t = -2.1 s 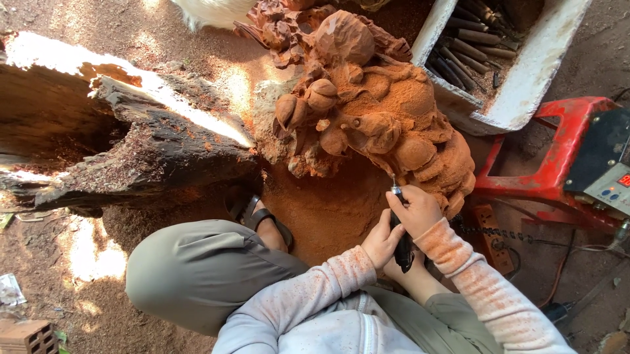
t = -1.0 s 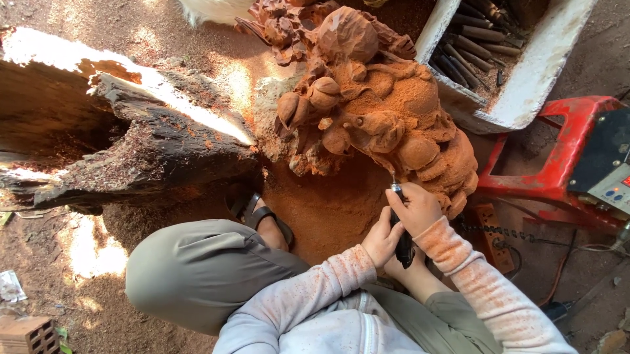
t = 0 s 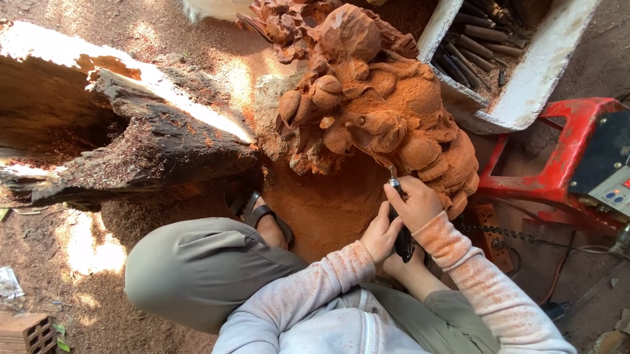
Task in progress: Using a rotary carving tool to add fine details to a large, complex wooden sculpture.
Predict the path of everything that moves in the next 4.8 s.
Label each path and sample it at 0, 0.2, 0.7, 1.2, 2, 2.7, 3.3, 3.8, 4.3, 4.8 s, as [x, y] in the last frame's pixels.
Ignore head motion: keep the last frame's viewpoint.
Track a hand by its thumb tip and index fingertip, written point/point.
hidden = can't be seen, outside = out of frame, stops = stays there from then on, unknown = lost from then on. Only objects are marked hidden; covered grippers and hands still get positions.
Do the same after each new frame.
right hand: [386, 185]/[391, 194] [384, 186]/[390, 194] [381, 188]/[389, 194] [382, 186]/[390, 195] [383, 179]/[391, 193] [390, 185]/[394, 189] [389, 186]/[393, 187] [394, 189]/[399, 196] [393, 194]/[409, 212] [394, 192]/[409, 211]

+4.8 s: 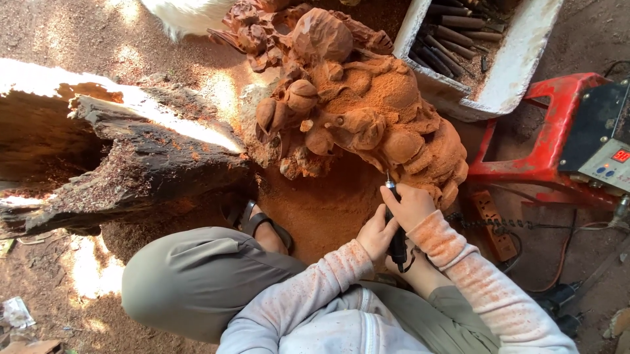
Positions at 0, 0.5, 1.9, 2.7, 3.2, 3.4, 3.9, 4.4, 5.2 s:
black handheld rotary carving tool: [395, 220] [393, 220] [394, 215] [394, 215] [397, 225] [401, 229] [454, 243] [475, 255] [462, 250]
left hand: [399, 217]/[394, 217] [398, 214]/[393, 216] [399, 211]/[392, 212] [400, 210]/[392, 199] [403, 221]/[394, 225] [409, 224]/[400, 225] [461, 238]/[455, 207] [482, 250]/[477, 215] [472, 245]/[466, 211]
right hand: [383, 188]/[399, 206] [380, 188]/[394, 204] [382, 182]/[396, 201] [383, 182]/[395, 199] [386, 189]/[402, 209] [391, 194]/[406, 211] [439, 206]/[456, 223] [464, 217]/[480, 232] [449, 212]/[460, 226]

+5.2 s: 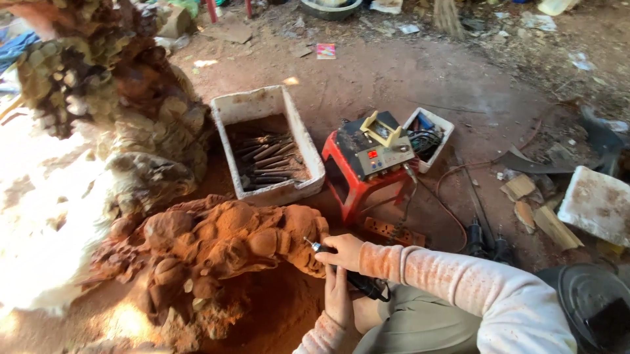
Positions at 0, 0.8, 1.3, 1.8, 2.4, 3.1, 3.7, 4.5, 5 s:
black handheld rotary carving tool: [345, 270] [344, 273] [328, 284] [290, 302] [289, 303] [310, 295] stops
left hand: [339, 263]/[328, 247] [334, 267]/[326, 254] [313, 277]/[321, 268] [290, 291]/[299, 294] [286, 292]/[297, 299] [297, 289]/[293, 280] stops
right hand: [316, 256]/[332, 258] [314, 262]/[334, 260] [300, 271]/[311, 278] [280, 271]/[280, 292] [282, 268]/[281, 289] [280, 272]/[300, 279] [281, 270]/[300, 280] [278, 272]/[297, 282] [277, 272]/[294, 282]

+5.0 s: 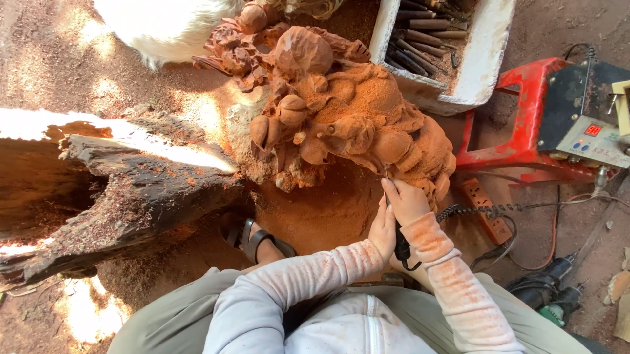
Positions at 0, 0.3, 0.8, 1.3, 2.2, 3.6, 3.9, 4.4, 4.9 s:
left hand: [390, 207]/[386, 193] [389, 206]/[386, 193] [388, 207]/[384, 193] [390, 208]/[386, 194] [395, 203]/[396, 193] stops

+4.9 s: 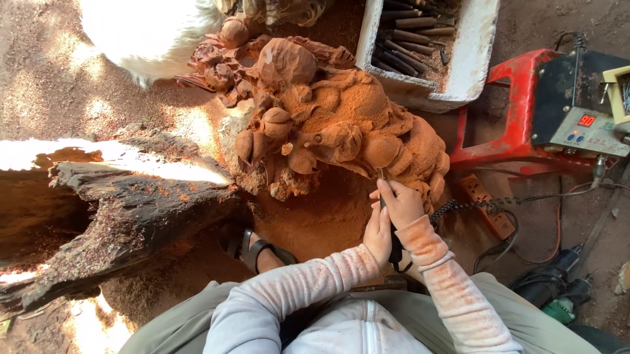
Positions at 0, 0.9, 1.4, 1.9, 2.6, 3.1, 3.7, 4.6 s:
black handheld rotary carving tool: [390, 220] [389, 219] [389, 220] [388, 219] [387, 218] [386, 218] [426, 239] [486, 230]
left hand: [386, 206]/[391, 199] [385, 202]/[391, 206] [382, 203]/[389, 208] [386, 202]/[390, 206] [384, 199]/[389, 204] [384, 202]/[388, 207] [421, 221]/[418, 207] [487, 211]/[515, 206]
right hand: [377, 179]/[373, 196] [378, 177]/[375, 196] [377, 179]/[374, 197] [378, 176]/[377, 195] [378, 176]/[376, 194] [377, 176]/[375, 194] [408, 195]/[412, 212] [458, 177]/[463, 198]

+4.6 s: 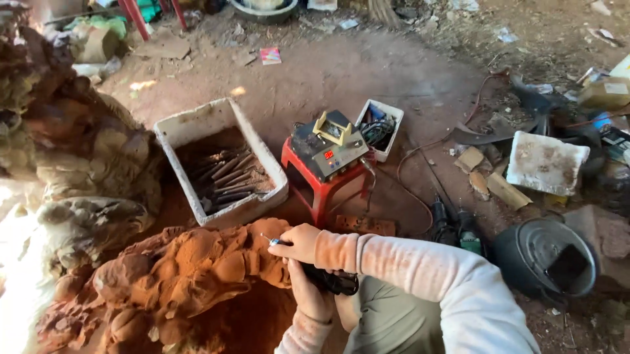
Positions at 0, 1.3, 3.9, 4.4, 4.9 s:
black handheld rotary carving tool: [310, 264] [305, 268] [287, 257] [288, 250] [294, 259]
right hand: [270, 249]/[290, 255] [266, 256]/[283, 267] [248, 228]/[255, 238] [254, 228]/[266, 243] [258, 232]/[272, 250]

